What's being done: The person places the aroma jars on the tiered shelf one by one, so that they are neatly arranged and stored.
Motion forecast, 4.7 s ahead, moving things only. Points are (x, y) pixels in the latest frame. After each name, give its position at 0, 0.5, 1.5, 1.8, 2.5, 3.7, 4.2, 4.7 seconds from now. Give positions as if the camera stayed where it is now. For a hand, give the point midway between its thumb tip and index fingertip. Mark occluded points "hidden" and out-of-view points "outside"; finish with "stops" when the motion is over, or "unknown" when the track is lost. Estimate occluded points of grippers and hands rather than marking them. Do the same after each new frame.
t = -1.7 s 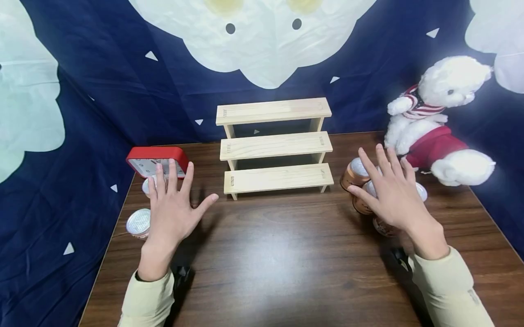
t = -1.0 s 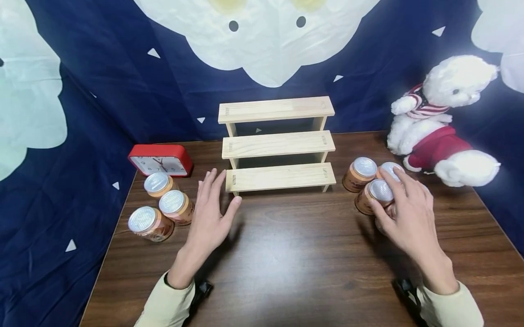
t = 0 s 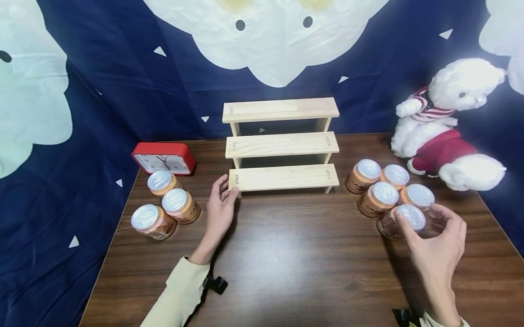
orange can with silver lid: (400, 223) (400, 223) (401, 224) (402, 220) (377, 198) (308, 157) (289, 135) (272, 119)
right hand: (411, 212) (406, 218) (406, 218) (408, 215) (382, 191) (304, 144) (282, 119) (262, 104)

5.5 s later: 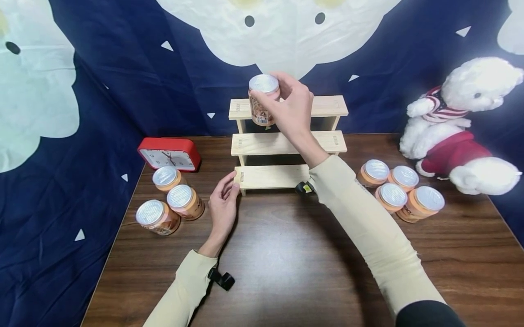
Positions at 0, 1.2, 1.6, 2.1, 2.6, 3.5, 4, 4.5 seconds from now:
orange can with silver lid: (264, 99) (254, 91) stops
right hand: (248, 82) (243, 74) (241, 71) (241, 71) (251, 75) (279, 111) (302, 127) (328, 137)

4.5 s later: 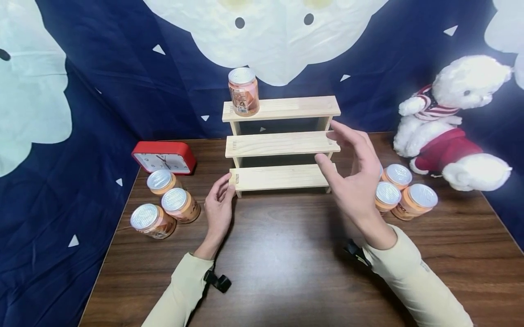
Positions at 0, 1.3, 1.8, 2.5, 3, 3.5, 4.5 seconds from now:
right hand: (318, 137) (398, 175) (405, 182) (418, 183) (423, 189) (418, 189) (415, 194)

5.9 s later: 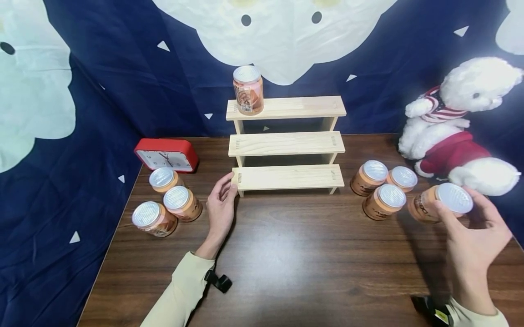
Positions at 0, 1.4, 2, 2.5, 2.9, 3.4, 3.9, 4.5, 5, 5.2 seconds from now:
orange can with silver lid: (440, 203) (381, 167) (342, 147) (322, 129) (315, 119) (306, 111) (298, 104) (293, 99) (292, 97) (290, 94)
right hand: (444, 196) (379, 157) (336, 133) (314, 112) (306, 102) (296, 95) (287, 86) (283, 82) (280, 80) (281, 77)

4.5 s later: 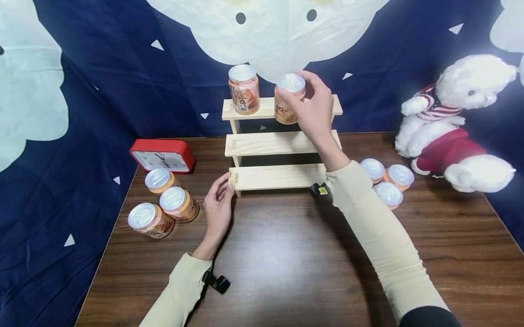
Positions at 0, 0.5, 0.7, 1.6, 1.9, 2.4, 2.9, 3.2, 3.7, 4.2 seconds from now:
orange can with silver lid: (289, 98) (288, 96) (286, 93) (284, 88) stops
right hand: (279, 80) (276, 79) (277, 76) (278, 72) (278, 72) (281, 72) (293, 81) (306, 92) (325, 110) (341, 135)

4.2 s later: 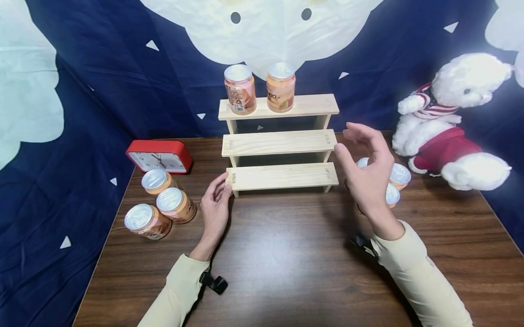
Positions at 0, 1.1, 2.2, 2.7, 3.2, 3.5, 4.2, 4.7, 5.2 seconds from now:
orange can with silver lid: (390, 196) (390, 196) (390, 196) (375, 199) (375, 199) (373, 203) (371, 204) stops
right hand: (337, 134) (379, 167) (393, 184) (387, 194) (383, 196) (380, 199) (375, 200) (374, 201) (378, 199)

